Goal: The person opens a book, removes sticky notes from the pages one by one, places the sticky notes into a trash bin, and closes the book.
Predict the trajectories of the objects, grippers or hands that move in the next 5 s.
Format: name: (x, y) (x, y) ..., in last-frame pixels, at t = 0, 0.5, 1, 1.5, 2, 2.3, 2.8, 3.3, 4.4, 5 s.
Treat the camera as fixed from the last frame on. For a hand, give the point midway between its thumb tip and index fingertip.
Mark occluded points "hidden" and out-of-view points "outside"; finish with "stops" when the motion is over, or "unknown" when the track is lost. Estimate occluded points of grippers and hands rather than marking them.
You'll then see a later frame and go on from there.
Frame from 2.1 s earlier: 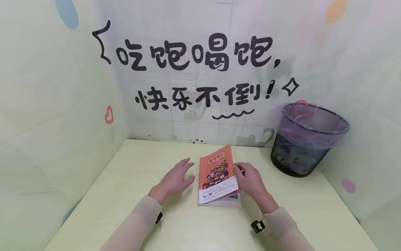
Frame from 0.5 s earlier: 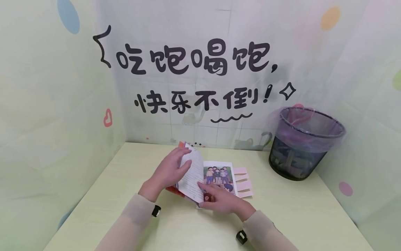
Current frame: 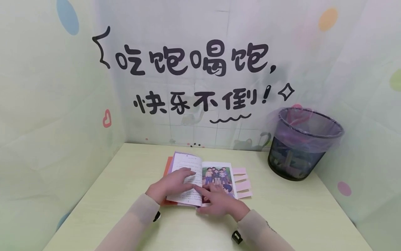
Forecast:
left hand: (190, 180) (186, 186) stops
right hand: (189, 197) (193, 196) (193, 198) (197, 195) (221, 185) (223, 190) (223, 189) (222, 190) (218, 180) (210, 172)

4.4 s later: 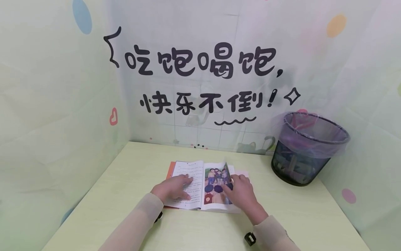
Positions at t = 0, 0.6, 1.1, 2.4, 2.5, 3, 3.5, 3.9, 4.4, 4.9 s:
right hand: (221, 181) (214, 173) (213, 176) (195, 190) (194, 190) (190, 192) (190, 192) (191, 192) (193, 190) (217, 182)

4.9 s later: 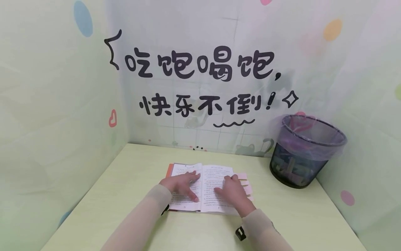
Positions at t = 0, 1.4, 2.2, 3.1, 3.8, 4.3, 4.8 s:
right hand: (216, 184) (223, 188) (222, 176) (211, 183) (197, 186) (188, 195) (187, 196)

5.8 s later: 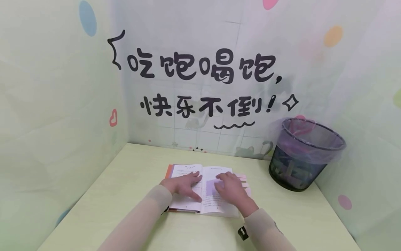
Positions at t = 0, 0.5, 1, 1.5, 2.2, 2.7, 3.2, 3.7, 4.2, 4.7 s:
purple square sticky note: (212, 188) (214, 187) (215, 188) (215, 188) (215, 191) (226, 180) (267, 146) (306, 127) hidden hidden
right hand: (210, 181) (215, 182) (216, 182) (215, 186) (218, 189) (232, 179) (273, 145) (313, 131) (314, 135) (280, 134)

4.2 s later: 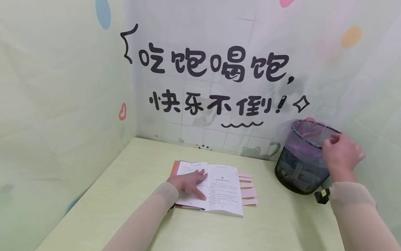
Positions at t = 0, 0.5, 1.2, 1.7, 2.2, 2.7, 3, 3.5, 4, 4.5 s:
narrow pink sticky note: (245, 176) (245, 176) (245, 176) (245, 176) (242, 174) (242, 175) (243, 175) (245, 174) (251, 165) (264, 143)
right hand: (325, 137) (290, 135) (247, 160) (237, 173) (236, 175) (239, 176) (240, 177) (245, 178) (252, 168) (263, 145)

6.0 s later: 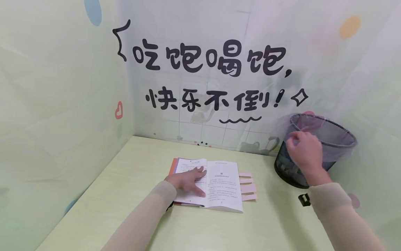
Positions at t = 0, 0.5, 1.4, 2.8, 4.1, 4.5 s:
right hand: (284, 138) (242, 169) (230, 181) (223, 165) (193, 189) (192, 190)

